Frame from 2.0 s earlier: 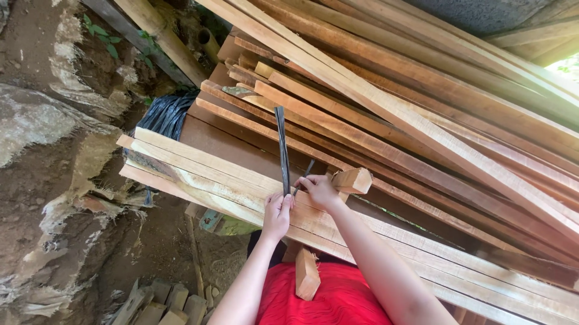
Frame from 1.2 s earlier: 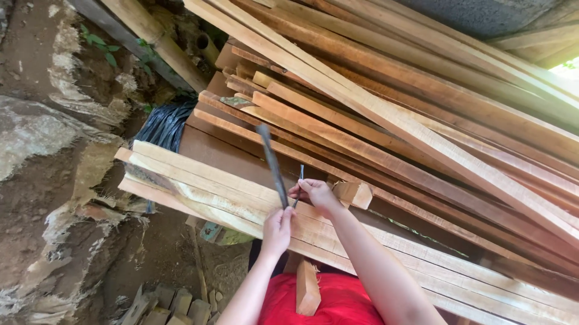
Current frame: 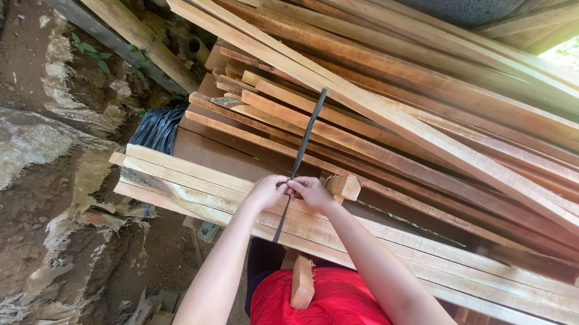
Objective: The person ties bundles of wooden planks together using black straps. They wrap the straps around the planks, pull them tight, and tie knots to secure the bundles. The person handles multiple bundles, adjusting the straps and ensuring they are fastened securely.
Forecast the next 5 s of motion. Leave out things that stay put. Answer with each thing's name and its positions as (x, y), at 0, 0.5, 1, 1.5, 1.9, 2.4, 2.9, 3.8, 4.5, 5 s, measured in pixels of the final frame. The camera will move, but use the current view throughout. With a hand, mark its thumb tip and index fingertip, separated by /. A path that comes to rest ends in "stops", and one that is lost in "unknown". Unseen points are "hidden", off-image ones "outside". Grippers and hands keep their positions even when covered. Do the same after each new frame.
left hand: (287, 184)/(290, 187) (290, 190)/(287, 191) (289, 185)/(287, 188) (288, 187)/(284, 187) (287, 188)/(284, 188) (280, 185)/(278, 181) (288, 179)/(285, 178) (281, 167)/(279, 172) (291, 187)/(286, 185) (293, 186)/(292, 187)
right hand: (290, 182)/(286, 187) (292, 181)/(291, 189) (292, 189)/(289, 182) (286, 198)/(294, 197) (292, 192)/(301, 194) (302, 215)/(309, 218) (303, 205)/(305, 206) (299, 213)/(299, 220) (293, 179)/(296, 180) (294, 167)/(291, 173)

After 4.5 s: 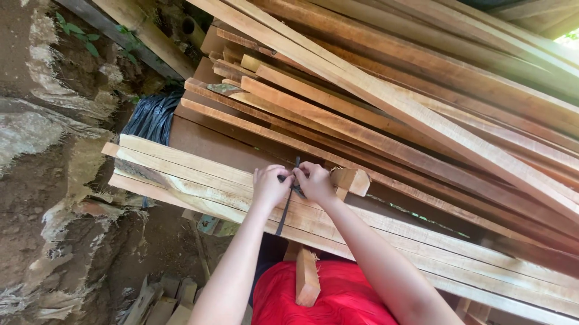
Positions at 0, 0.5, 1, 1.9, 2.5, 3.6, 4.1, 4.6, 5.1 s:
bundle of pale wooden planks: (371, 241) (371, 241) (371, 241) (371, 241) (371, 241) (371, 241) (371, 241) (376, 232) (382, 236)
left hand: (293, 178)/(288, 176) (295, 177)/(293, 177) (294, 180)/(290, 184) (297, 182)/(295, 180) (296, 181)/(294, 180) (295, 179)/(292, 180) (294, 177)/(292, 178) (255, 209)/(235, 212) (272, 201)/(275, 196)
right hand: (295, 169)/(298, 171) (295, 157)/(292, 163) (296, 153)/(294, 160) (289, 171)/(289, 174) (287, 164)/(289, 170) (301, 157)/(299, 164) (299, 153)/(301, 161) (283, 187)/(301, 194) (282, 175)/(303, 186)

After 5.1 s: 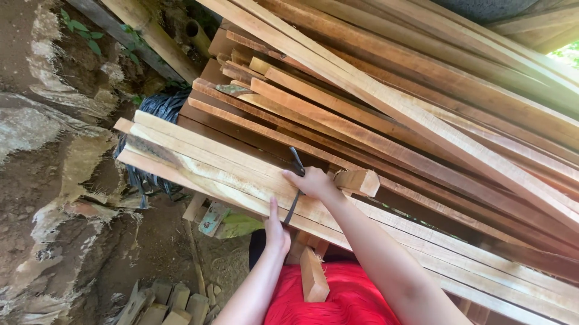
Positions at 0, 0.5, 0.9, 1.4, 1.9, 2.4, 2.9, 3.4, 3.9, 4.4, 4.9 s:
bundle of pale wooden planks: (380, 237) (377, 231) (368, 223) (371, 220) (381, 228) stops
black strap: (299, 181) (296, 178) stops
black strap: hidden hidden hidden hidden hidden hidden (150, 189) (157, 186) (171, 202) (225, 187) (343, 206)
left hand: (272, 200)/(274, 196) (274, 202)/(269, 201) (274, 200)/(236, 187) (266, 208)/(248, 184) (178, 192)/(174, 179) (124, 179)/(120, 173) (142, 174)/(139, 170) (148, 188)/(151, 182) (152, 178)/(134, 172) (158, 188)/(137, 183) (276, 219)/(274, 205)
right hand: (283, 175)/(303, 186) (282, 176)/(301, 176) (281, 175)/(299, 167) (278, 164)/(293, 153) (163, 192)/(167, 185) (153, 185)/(161, 181) (158, 188)/(164, 190) (164, 181)/(170, 180) (174, 191)/(173, 191) (229, 192)/(233, 191) (348, 221)/(351, 226)

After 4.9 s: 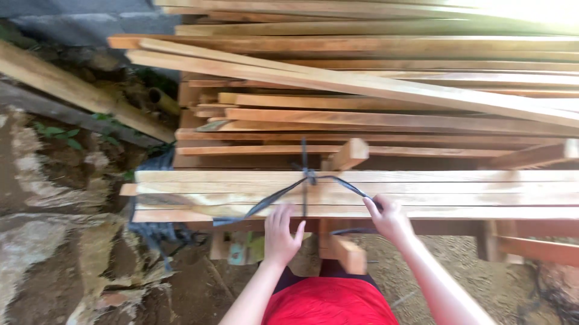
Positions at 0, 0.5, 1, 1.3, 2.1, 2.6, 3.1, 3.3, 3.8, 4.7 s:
black strap: (357, 190) (381, 202) (407, 200) (486, 218) (462, 214) (472, 211) (469, 210) (461, 218) (450, 228) (451, 261)
left hand: (301, 223)/(295, 211) (320, 225)/(295, 192) (324, 207)/(299, 184) (391, 211)/(374, 190) (450, 203)/(421, 192) (430, 235)/(442, 186) (432, 234)/(443, 192) (431, 234)/(442, 191) (455, 181)/(456, 188) (457, 190)/(450, 173)
right hand: (366, 202)/(371, 206) (387, 217)/(389, 216) (411, 213)/(406, 211) (459, 228)/(444, 243) (454, 217)/(445, 232) (464, 212)/(447, 218) (463, 208)/(444, 216) (455, 220)/(440, 232) (437, 253)/(441, 253) (454, 272)/(446, 271)

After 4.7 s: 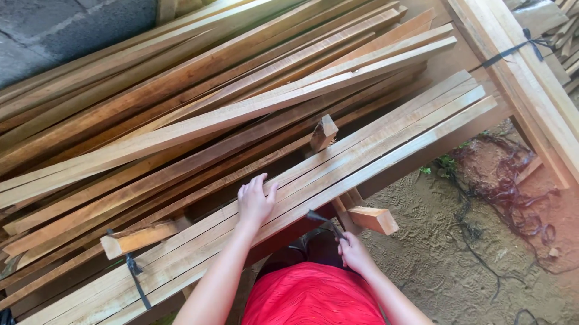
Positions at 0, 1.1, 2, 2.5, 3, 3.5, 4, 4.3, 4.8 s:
black strap: (335, 230) (309, 244) (306, 203) (289, 164) (290, 171) (286, 170) (290, 169) (297, 177) (287, 167)
left hand: (275, 184)/(263, 172) (293, 165)/(291, 165) (277, 156)/(276, 152) (283, 162)/(283, 161) (287, 165)/(284, 168) (283, 158)/(288, 165) (286, 163)/(290, 170) (289, 169)/(291, 167) (285, 169)/(287, 169)
right hand: (340, 239)/(336, 241) (307, 223)/(306, 221) (301, 187)/(293, 199) (286, 179)/(289, 166) (288, 172)/(287, 166) (288, 174)/(284, 167) (289, 164)/(285, 167) (291, 165)/(289, 169) (291, 175)/(292, 168)

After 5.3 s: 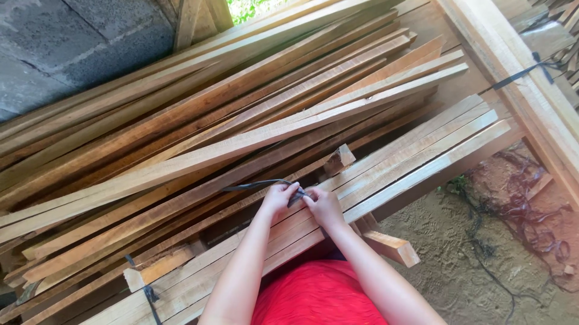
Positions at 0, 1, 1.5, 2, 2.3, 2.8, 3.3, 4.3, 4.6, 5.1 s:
bundle of pale wooden planks: (273, 238) (273, 238) (276, 235) (285, 227) stops
right hand: (303, 197)/(303, 193) (306, 209)/(304, 203) (308, 211)/(307, 205) (309, 206)/(308, 202) (308, 207)/(307, 203) (308, 207)/(307, 203) (306, 212)/(305, 206) (306, 202)/(307, 195) (307, 201)/(307, 201) (306, 212)/(306, 208)

